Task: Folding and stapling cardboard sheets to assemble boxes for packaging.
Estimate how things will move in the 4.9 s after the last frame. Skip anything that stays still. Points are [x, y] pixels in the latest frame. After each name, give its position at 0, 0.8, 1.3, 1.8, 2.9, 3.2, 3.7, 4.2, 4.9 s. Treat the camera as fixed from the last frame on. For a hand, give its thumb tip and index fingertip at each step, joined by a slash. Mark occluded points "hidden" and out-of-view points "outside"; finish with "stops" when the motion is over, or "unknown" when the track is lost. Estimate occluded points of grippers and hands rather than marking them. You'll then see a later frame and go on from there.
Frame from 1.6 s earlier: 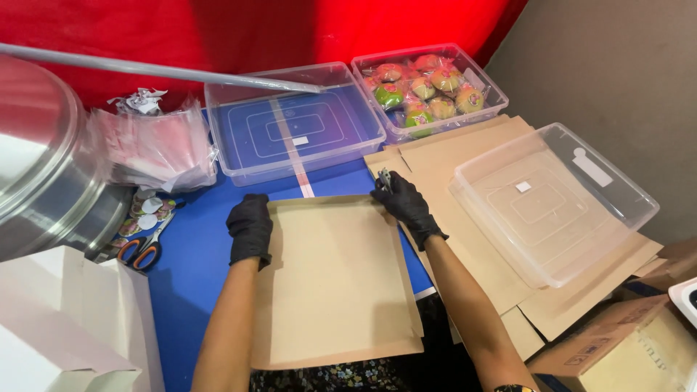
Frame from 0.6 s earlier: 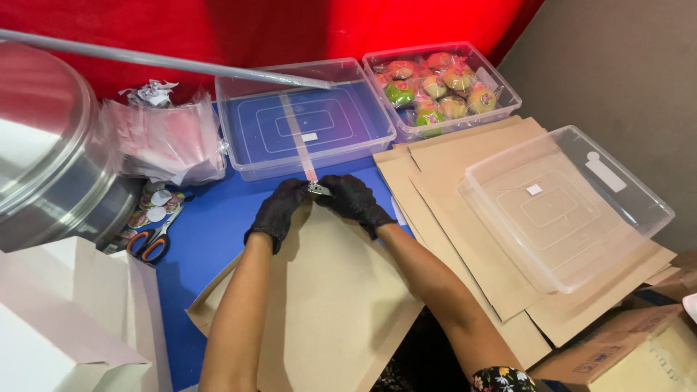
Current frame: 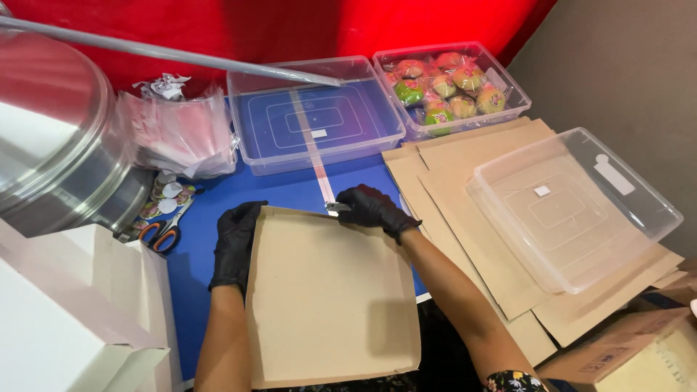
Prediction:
folded cardboard box tray: [332, 296] [346, 294] [349, 292] [354, 292] [358, 289] [361, 281] stops
small metal stapler: [339, 207] [283, 236] [292, 245] [299, 320] [289, 244] [288, 248] [304, 219] [303, 192] [281, 202]
right hand: [339, 220]/[337, 210] [293, 254]/[278, 234] [308, 256]/[285, 234] [310, 304]/[291, 297] [304, 254]/[286, 230] [304, 255]/[286, 230] [291, 212]/[288, 224] [288, 194]/[289, 191] [271, 217]/[273, 206]

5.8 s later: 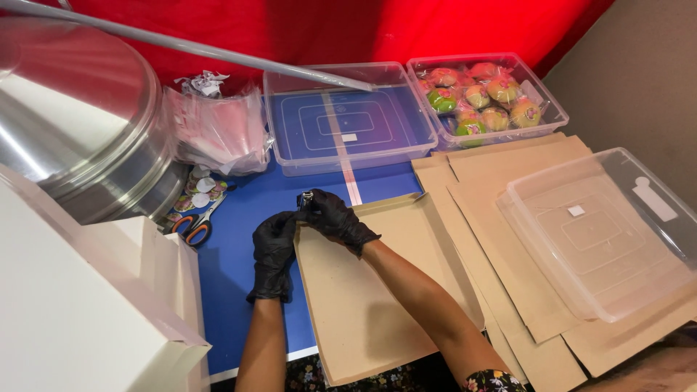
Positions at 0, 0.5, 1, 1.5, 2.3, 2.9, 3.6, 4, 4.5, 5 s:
folded cardboard box tray: [383, 286] [383, 289] [381, 293] [379, 294] [359, 308] [356, 312] [355, 307] [358, 312] [361, 301] [363, 306]
small metal stapler: [305, 200] [305, 201] [304, 205] [317, 194] [414, 199] [382, 208] [408, 194] [381, 210] [369, 200] [338, 229]
left hand: [292, 217]/[294, 214] [308, 224]/[298, 204] [308, 227]/[298, 209] [306, 230]/[299, 209] [319, 240]/[324, 229] [352, 230]/[349, 222] [375, 214]/[366, 215] [375, 219]/[369, 213] [304, 219]/[301, 218] [306, 220]/[305, 219]
right hand: [294, 216]/[302, 206] [298, 216]/[302, 209] [301, 216]/[304, 206] [306, 207]/[313, 200] [403, 214]/[416, 210] [386, 218]/[384, 206] [401, 206]/[404, 195] [383, 218]/[383, 209] [370, 213]/[369, 198] [334, 228]/[344, 218]

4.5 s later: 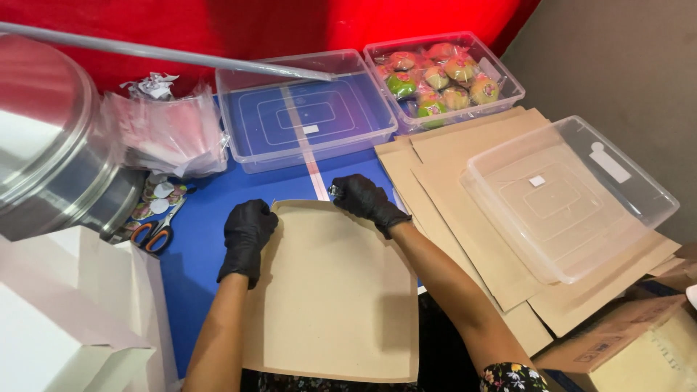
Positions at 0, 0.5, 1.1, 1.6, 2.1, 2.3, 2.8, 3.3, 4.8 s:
folded cardboard box tray: [335, 292] [335, 298] [346, 282] [341, 283] [289, 303] [291, 308] stops
small metal stapler: [335, 192] [305, 223] [319, 232] [356, 194] [356, 243] [378, 196] [373, 187] [339, 199] [331, 196]
left hand: [273, 216]/[269, 216] [274, 218]/[273, 216] [265, 223]/[266, 226] [257, 224]/[258, 230] [284, 206]/[287, 199] [314, 212]/[318, 205] [318, 212]/[319, 192] [321, 214]/[318, 203] [334, 212]/[326, 187]
right hand: [337, 204]/[336, 189] [301, 222]/[311, 212] [329, 230]/[319, 215] [360, 202]/[359, 191] [363, 261]/[362, 244] [362, 187]/[359, 194] [367, 190]/[363, 180] [331, 214]/[328, 191] [325, 206]/[325, 193]

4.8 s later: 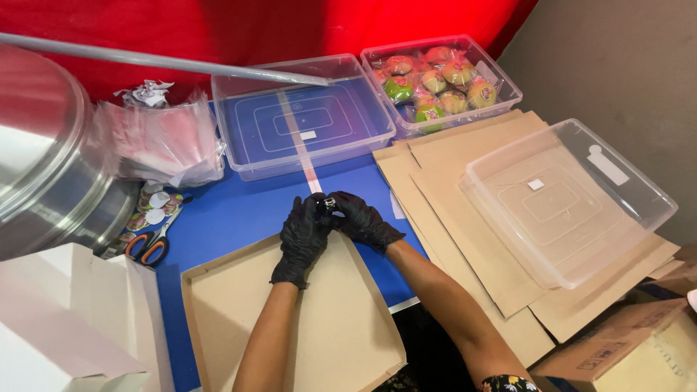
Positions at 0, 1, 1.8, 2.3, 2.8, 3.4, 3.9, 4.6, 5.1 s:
folded cardboard box tray: [294, 321] [301, 323] [326, 316] [546, 200] [577, 215] [622, 157] stops
small metal stapler: [329, 205] [309, 220] [370, 206] [639, 151] [650, 202] [483, 195] [439, 216] [500, 216] [456, 227]
flat brown cardboard sheet: [521, 212] [521, 212] [521, 212] [521, 212] [521, 212] [499, 204] [501, 196] stops
left hand: [332, 220]/[323, 195] [309, 224]/[311, 200] [225, 233]/[213, 221] [347, 217]/[348, 197] [379, 205]/[381, 191] [439, 205]/[435, 200] [431, 198]/[441, 194] [437, 211]/[443, 208] [459, 195]/[460, 189]
right hand: [323, 215]/[323, 201] [304, 242]/[305, 214] [362, 229]/[367, 208] [604, 171]/[614, 156] [631, 206]/[656, 203] [471, 201]/[486, 192] [438, 225]/[447, 216] [504, 223]/[510, 198] [452, 236]/[463, 223]

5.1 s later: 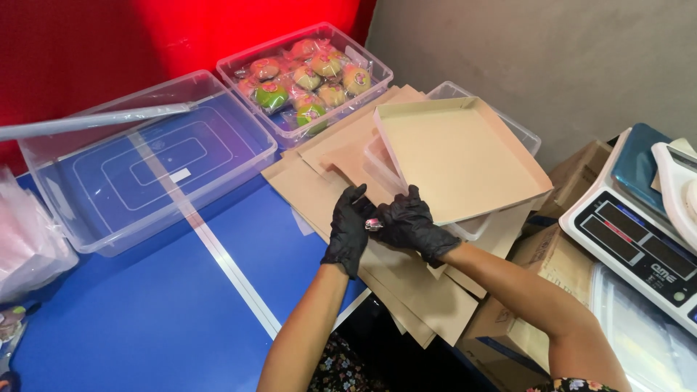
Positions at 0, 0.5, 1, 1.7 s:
small metal stapler: [374, 224] [389, 202] [386, 206] [389, 208]
left hand: [365, 196]/[365, 188] [340, 225]/[302, 201] [327, 207]/[316, 194] [317, 218]/[305, 206]
right hand: [372, 235]/[379, 218] [400, 212]/[395, 198] [398, 216]/[392, 199] [403, 209]/[402, 204]

